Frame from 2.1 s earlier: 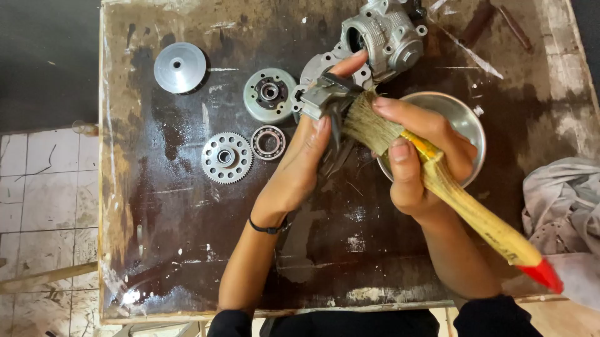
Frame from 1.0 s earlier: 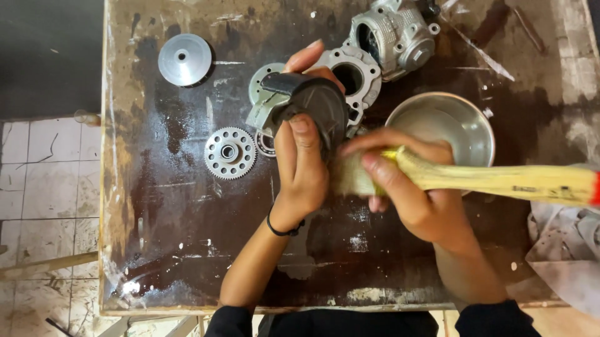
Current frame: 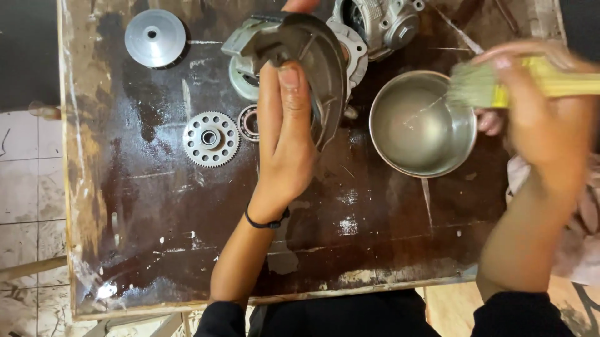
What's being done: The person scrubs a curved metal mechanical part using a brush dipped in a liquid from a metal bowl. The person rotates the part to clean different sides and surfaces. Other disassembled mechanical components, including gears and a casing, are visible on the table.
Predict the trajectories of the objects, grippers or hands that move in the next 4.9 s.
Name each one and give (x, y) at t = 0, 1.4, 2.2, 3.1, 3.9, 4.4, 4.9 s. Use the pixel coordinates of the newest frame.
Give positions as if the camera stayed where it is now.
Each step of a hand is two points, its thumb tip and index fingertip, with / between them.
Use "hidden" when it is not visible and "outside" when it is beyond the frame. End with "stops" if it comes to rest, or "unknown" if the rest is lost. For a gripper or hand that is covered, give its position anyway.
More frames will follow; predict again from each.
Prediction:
curved metal brake shoe: (314, 67) (369, 84) (362, 96) (342, 106) (348, 99) (379, 117) (373, 133)
yellow paintbrush with red tip: (558, 83) (478, 155) (493, 156) (480, 161) (481, 156) (505, 177) (511, 163)
left hand: (290, 81)/(316, 61) (366, 81)/(359, 28) (350, 90)/(358, 48) (320, 118)/(308, 47) (319, 87)/(326, 35) (373, 92)/(392, 62) (367, 111)/(368, 84)
right hand: (503, 60)/(488, 60) (429, 115)/(412, 100) (411, 121)/(395, 116) (404, 125)/(378, 125) (399, 132)/(375, 133) (447, 103)/(436, 80) (451, 106)/(441, 84)

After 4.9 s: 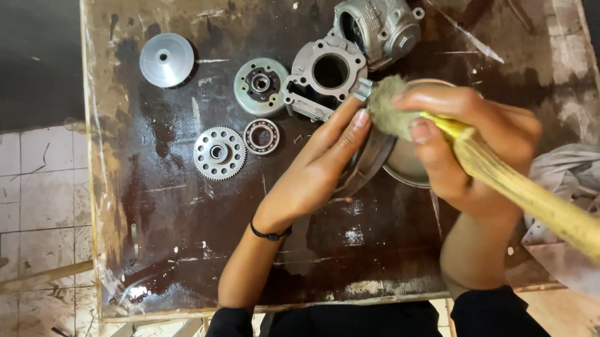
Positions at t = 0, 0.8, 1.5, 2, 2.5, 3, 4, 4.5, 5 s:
curved metal brake shoe: (369, 142) (372, 125) (358, 116) (355, 108) (349, 105) (349, 99) (341, 114) (336, 113) (325, 110)
yellow paintbrush with red tip: (502, 178) (486, 190) (461, 203) (483, 186) (462, 186) (478, 172) (461, 198) (492, 176) (459, 188)
left hand: (360, 122)/(364, 93) (365, 113)/(382, 80) (349, 113)/(360, 74) (345, 109)/(348, 59) (338, 105)/(338, 57) (341, 107)/(336, 55) (334, 114)/(334, 67) (331, 119)/(328, 67) (314, 111)/(309, 56)
right hand: (436, 120)/(428, 96) (400, 142)/(395, 125) (376, 145)/(373, 129) (405, 111)/(399, 96) (371, 147)/(372, 133) (383, 128)/(378, 116) (369, 143)/(370, 128) (415, 117)/(399, 100) (385, 125)/(384, 103)

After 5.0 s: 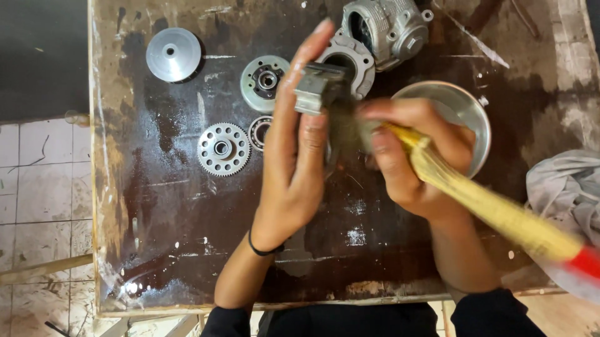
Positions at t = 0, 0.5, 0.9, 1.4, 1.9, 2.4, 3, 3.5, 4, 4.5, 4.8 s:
curved metal brake shoe: (328, 108) (347, 116) (344, 116) (359, 115) (358, 110) (356, 113) (349, 118) (327, 122) (306, 136) (303, 139) (306, 141)
yellow paintbrush with red tip: (459, 187) (477, 162) (478, 152) (494, 170) (470, 192) (463, 190) (463, 205) (464, 205) (457, 216) (453, 226) (451, 221)
left hand: (318, 107)/(313, 53) (338, 117)/(343, 66) (330, 115)/(338, 72) (350, 112)/(361, 70) (350, 112)/(348, 67) (352, 115)/(355, 72) (341, 122)/(342, 79) (320, 132)/(311, 80) (301, 158)/(284, 84) (296, 162)/(296, 85) (301, 165)/(295, 89)
right hand: (387, 124)/(386, 102) (399, 135)/(388, 112) (407, 138)/(388, 123) (411, 124)/(403, 106) (402, 122)/(400, 107) (378, 145)/(371, 138) (388, 145)/(380, 136) (388, 149)/(377, 136) (366, 171)/(356, 159) (368, 179)/(361, 170) (371, 171)/(360, 162)

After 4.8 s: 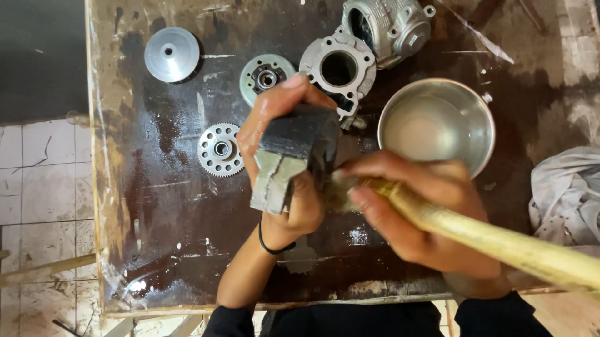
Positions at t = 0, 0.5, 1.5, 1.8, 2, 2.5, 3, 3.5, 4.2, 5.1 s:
curved metal brake shoe: (300, 147) (299, 145) (305, 132) (305, 132) (304, 129) (306, 119) (339, 115) (348, 105) (337, 116) (320, 114)
yellow paintbrush with red tip: (455, 227) (458, 226) (458, 216) (455, 214) (449, 243) (433, 226) (468, 194) (452, 204) (472, 200) (450, 219)
left hand: (294, 173)/(288, 91) (293, 163)/(295, 76) (290, 157)/(288, 79) (299, 161)/(296, 96) (285, 153)/(281, 70) (294, 145)/(295, 72) (332, 126)/(335, 73) (340, 105)/(345, 71) (328, 105)/(350, 77) (292, 93)/(325, 72)
right hand: (370, 174)/(359, 164) (370, 166)/(363, 155) (360, 174)/(356, 156) (350, 168)/(345, 157) (353, 182)/(349, 171) (356, 155)/(358, 136) (375, 145)/(374, 119) (358, 149)/(362, 127) (381, 146)/(376, 128) (367, 174)/(355, 160)

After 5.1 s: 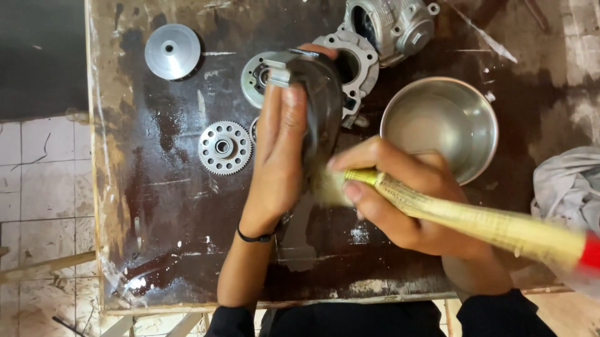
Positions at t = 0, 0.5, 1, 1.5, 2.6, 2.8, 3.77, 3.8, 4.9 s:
curved metal brake shoe: (319, 108) (299, 104) (281, 112) (272, 79) (289, 92) (279, 91) (295, 105) (295, 105) (333, 120)
yellow paintbrush with red tip: (450, 213) (457, 161) (441, 174) (429, 211) (432, 245) (426, 232) (419, 267) (410, 287) (469, 206)
left hand: (290, 86)/(324, 65) (260, 102)/(296, 62) (244, 136)/(268, 49) (225, 93)/(256, 48) (227, 99)/(273, 63) (196, 91)/(262, 65) (223, 107)/(290, 85) (224, 101)/(293, 82) (314, 121)/(335, 90)
right hand: (367, 169)/(354, 155) (373, 135)/(358, 127) (368, 150)/(352, 145) (343, 168)/(335, 149) (341, 198)/(333, 174) (339, 204)/(339, 176) (343, 240)/(335, 204) (339, 250)/(329, 212) (386, 169)/(377, 148)

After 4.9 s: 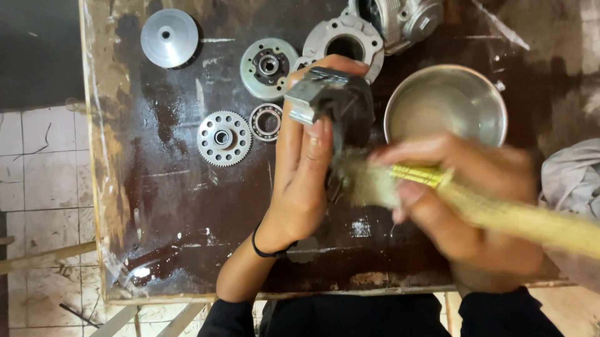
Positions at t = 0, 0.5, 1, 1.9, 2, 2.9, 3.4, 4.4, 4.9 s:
curved metal brake shoe: (342, 117) (358, 117) (365, 130) (378, 147) (375, 149) (386, 126) (371, 117) (321, 104) (344, 105)
yellow paintbrush with red tip: (487, 212) (513, 190) (500, 227) (592, 189) (582, 187) (523, 229) (492, 210) (510, 97) (529, 113)
left hand: (322, 119)/(345, 84) (339, 122)/(358, 95) (342, 104)/(373, 83) (358, 147)/(407, 95) (363, 145)/(411, 88) (379, 137)/(392, 84) (364, 130)/(373, 77) (271, 72)/(339, 72) (310, 75)/(374, 59)
right hand: (398, 170)/(388, 147) (448, 132)/(430, 107) (420, 198)/(404, 184) (536, 157)/(492, 128) (524, 156)/(492, 114) (422, 164)/(415, 122) (398, 184)/(392, 157) (445, 99)/(444, 94) (464, 107)/(456, 99)

